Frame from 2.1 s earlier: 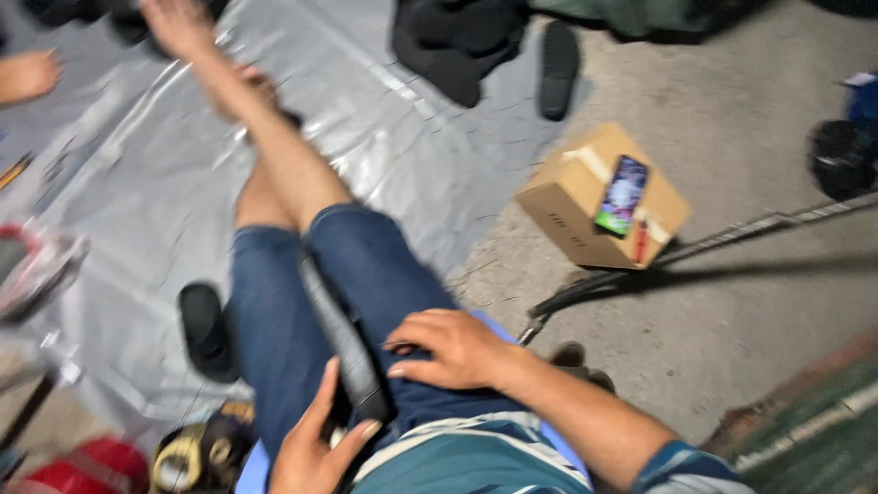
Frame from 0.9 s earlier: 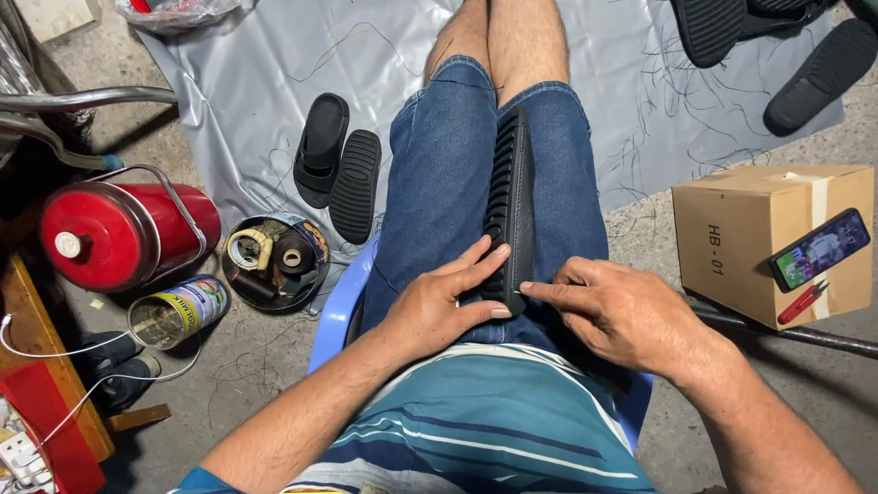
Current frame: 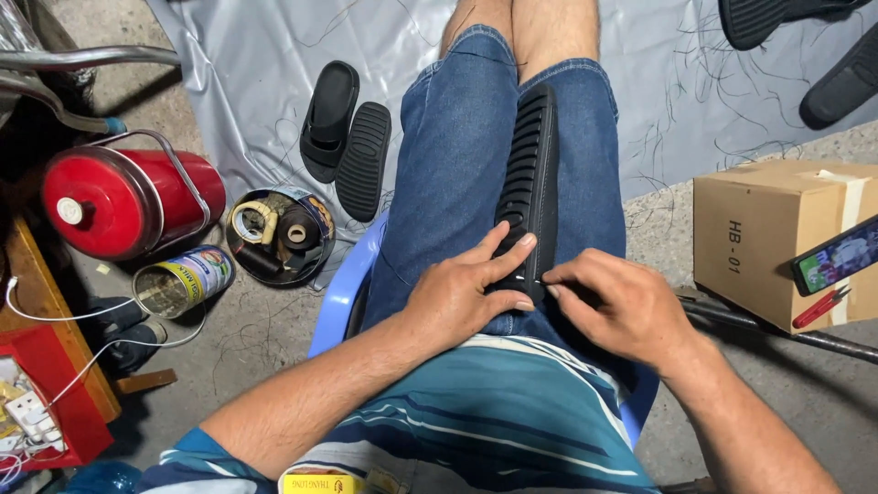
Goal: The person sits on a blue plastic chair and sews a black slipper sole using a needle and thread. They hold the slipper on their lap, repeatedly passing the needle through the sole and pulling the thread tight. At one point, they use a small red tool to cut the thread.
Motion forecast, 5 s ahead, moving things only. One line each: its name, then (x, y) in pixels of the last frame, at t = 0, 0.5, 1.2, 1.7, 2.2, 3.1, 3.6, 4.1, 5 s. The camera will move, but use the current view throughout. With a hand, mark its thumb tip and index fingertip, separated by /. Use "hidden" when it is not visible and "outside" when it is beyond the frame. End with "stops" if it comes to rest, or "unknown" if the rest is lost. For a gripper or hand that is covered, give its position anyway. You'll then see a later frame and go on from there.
sewing awl with dark handle: hidden (539, 281) (534, 287) hidden hidden (594, 276) (644, 273) (601, 68) outside
black sewing thread: hidden hidden (503, 284) hidden hidden (84, 215) hidden hidden hidden
left hand: (528, 305)/(532, 236) (500, 344)/(437, 196) (484, 295)/(492, 276) (494, 287)/(506, 277) (501, 308)/(526, 270) (15, 175)/(16, 151) unknown
right hand: (555, 290)/(546, 278) (555, 283)/(543, 251) (547, 278)/(533, 273) (532, 300)/(526, 279) (546, 304)/(537, 288) (578, 298)/(581, 252) (617, 277)/(612, 268) (572, 92)/(573, 82) (583, 6)/(588, 5)

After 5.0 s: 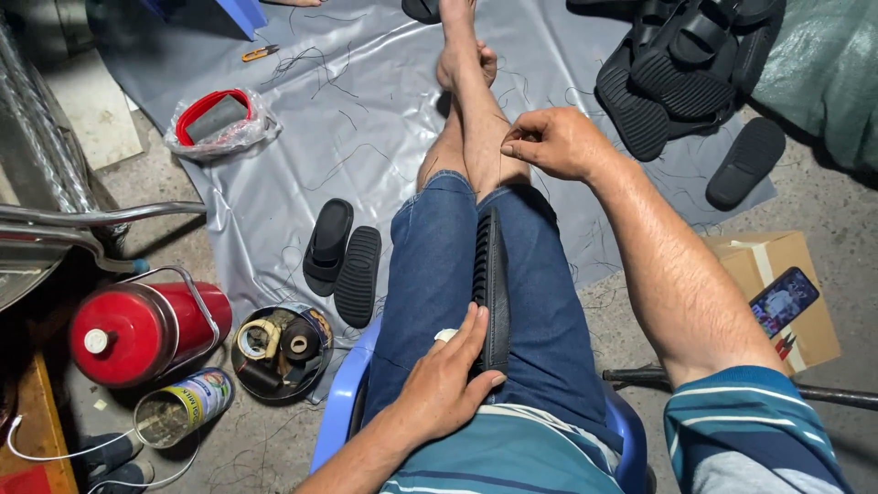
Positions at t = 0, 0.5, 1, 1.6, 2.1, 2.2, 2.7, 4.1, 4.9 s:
sewing awl with dark handle: (525, 134) (631, 173) (533, 335) (518, 348) hidden hidden hidden hidden hidden
left hand: (499, 375)/(482, 308) (492, 386)/(496, 341) outside (489, 368)/(487, 303) (491, 366)/(489, 302) (492, 366)/(489, 302) (499, 366)/(495, 300) (483, 353)/(490, 336) (483, 369)/(475, 313)
right hand: (505, 150)/(509, 149) (602, 178)/(615, 188) (528, 356)/(521, 340) (539, 359)/(511, 348) (546, 357)/(510, 347) (547, 357)/(511, 347) (539, 361)/(515, 348) (527, 364)/(510, 351) (543, 374)/(506, 350)

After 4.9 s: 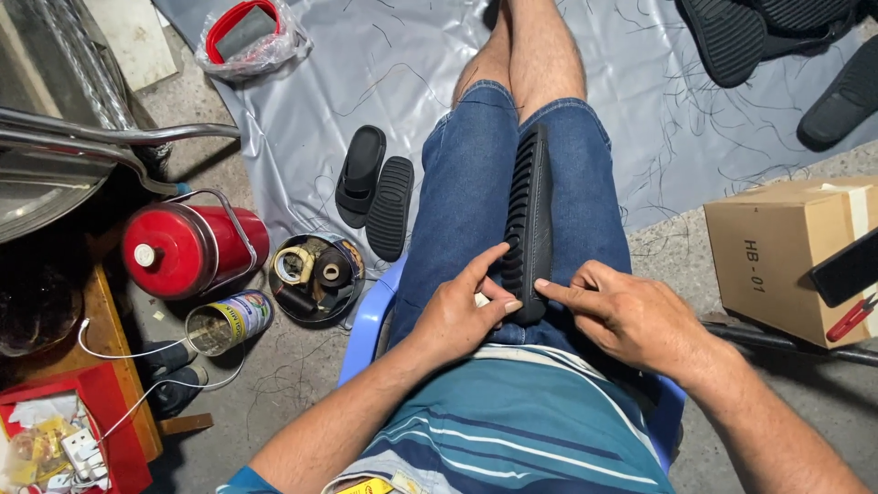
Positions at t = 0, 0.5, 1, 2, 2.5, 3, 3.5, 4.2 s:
black ribbed-sole slipper: (528, 224) (530, 220) (527, 220) (528, 223) (530, 225) (534, 240) (545, 252) (510, 255)
sewing awl with dark handle: hidden hidden hidden hidden hidden (599, 315) (602, 350) (562, 353)
black sewing thread: hidden hidden hidden hidden hidden (561, 309) (563, 340) (531, 348)
left hand: (513, 307)/(508, 248) (524, 304)/(514, 242) (514, 304)/(504, 240) (497, 292)/(493, 240) (505, 301)/(537, 263) (519, 325)/(540, 284) (539, 330)/(549, 324) (509, 359)/(517, 354)
right hand: (578, 316)/(540, 289) (573, 306)/(548, 291) (552, 301)/(538, 287) (552, 302)/(541, 287) (566, 316)/(543, 292) (636, 346)/(587, 300) (584, 368)/(580, 287) (548, 359)/(553, 352)

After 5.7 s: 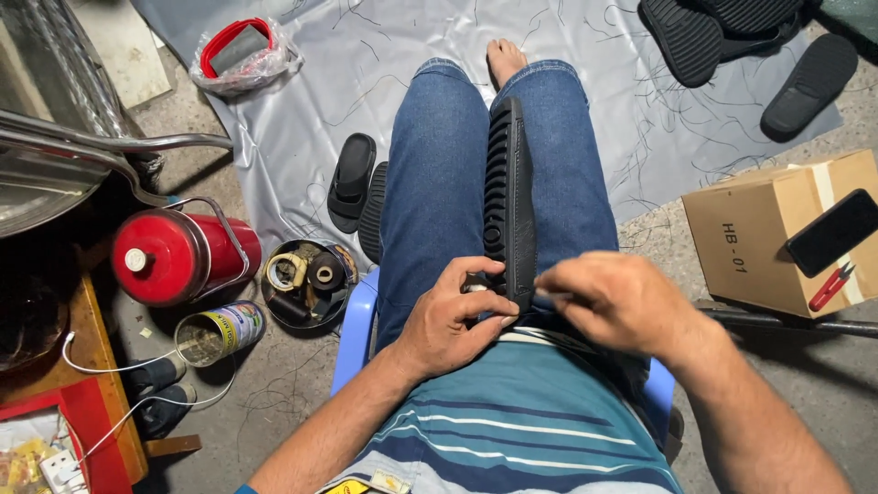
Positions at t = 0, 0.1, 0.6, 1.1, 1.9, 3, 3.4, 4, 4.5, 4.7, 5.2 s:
sewing awl with dark handle: (560, 295) (555, 283) (559, 280) (564, 284) (549, 268) (542, 280) (532, 280) (535, 278) (537, 277) (538, 275) hidden
black sewing thread: hidden (528, 285) (527, 280) (529, 284) (508, 275) hidden hidden hidden hidden hidden hidden
left hand: (507, 315)/(512, 310) (506, 315)/(512, 309) (504, 312)/(509, 305) (490, 316)/(497, 312) (457, 369)/(470, 377) (378, 246)/(375, 235) (498, 300)/(497, 239) (505, 300)/(505, 243) (512, 296)/(509, 235) (516, 294)/(511, 234) (519, 300)/(516, 242)
right hand: (553, 305)/(539, 292) (552, 287)/(540, 279) (548, 283)/(537, 273) (554, 283)/(540, 275) (529, 269)/(521, 259) (569, 302)/(533, 270) (565, 295)/(521, 274) (564, 298)/(526, 272) (552, 286)/(529, 273) (545, 285)/(526, 270) (566, 295)/(537, 274)

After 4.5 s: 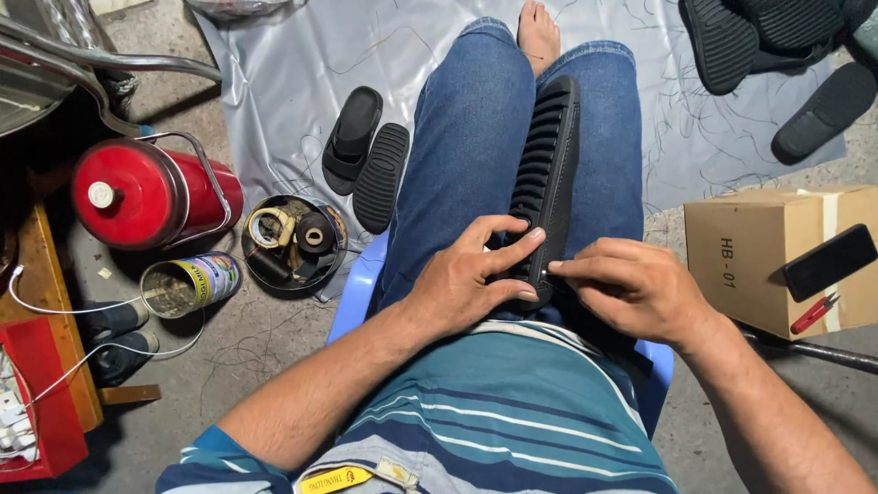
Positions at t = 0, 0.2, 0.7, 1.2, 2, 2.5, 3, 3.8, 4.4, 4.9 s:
left hand: (535, 293)/(542, 229) (538, 291)/(544, 228) (542, 298)/(548, 237) (534, 294)/(542, 238) (525, 295)/(533, 248) (513, 309)/(523, 300) (468, 272)/(480, 263) (488, 309)/(497, 303) (533, 308)/(537, 239) (541, 300)/(539, 231)
right hand: (576, 287)/(555, 271) (568, 285)/(552, 267) (587, 297)/(561, 273) (591, 296)/(558, 270) (577, 293)/(558, 274) (575, 290)/(551, 278) (573, 293)/(554, 277) (580, 299)/(555, 281) (590, 305)/(551, 277) (571, 284)/(555, 268)

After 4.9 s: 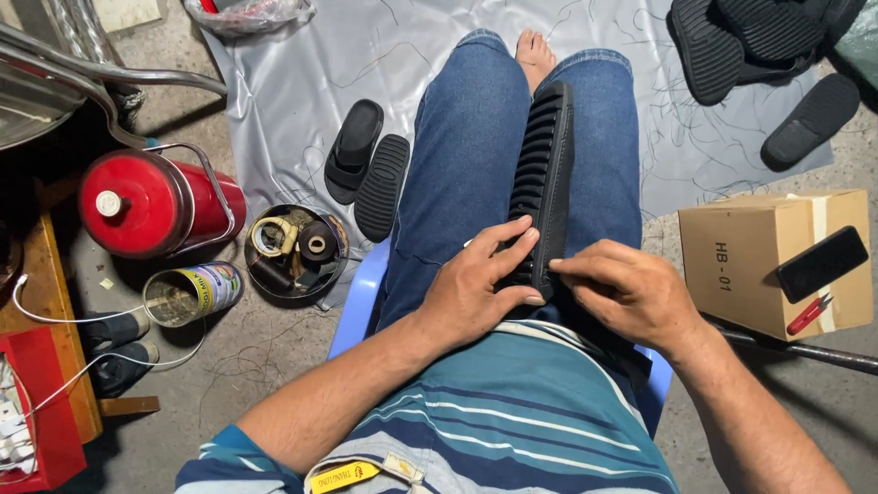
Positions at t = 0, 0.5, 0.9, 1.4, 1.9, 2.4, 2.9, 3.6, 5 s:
sewing awl with dark handle: (562, 274) hidden hidden hidden (605, 279) hidden hidden (581, 259) (560, 272)
black sewing thread: hidden hidden hidden hidden (576, 280) (553, 288) (554, 277) (555, 259) hidden
left hand: (540, 297)/(537, 230) (477, 300)/(483, 292) (516, 280)/(526, 261) (507, 284)/(557, 259) (553, 290)/(562, 280) (538, 303)/(546, 296) (525, 304)/(538, 294) (516, 393)/(546, 350) (525, 290)/(532, 219)
right hand: (569, 282)/(553, 266) (578, 293)/(557, 277) (577, 293)/(553, 278) (615, 319)/(571, 273) (646, 318)/(597, 264) (571, 299)/(569, 292) (851, 224)/(861, 205) (567, 256)/(563, 243) (593, 285)/(548, 262)

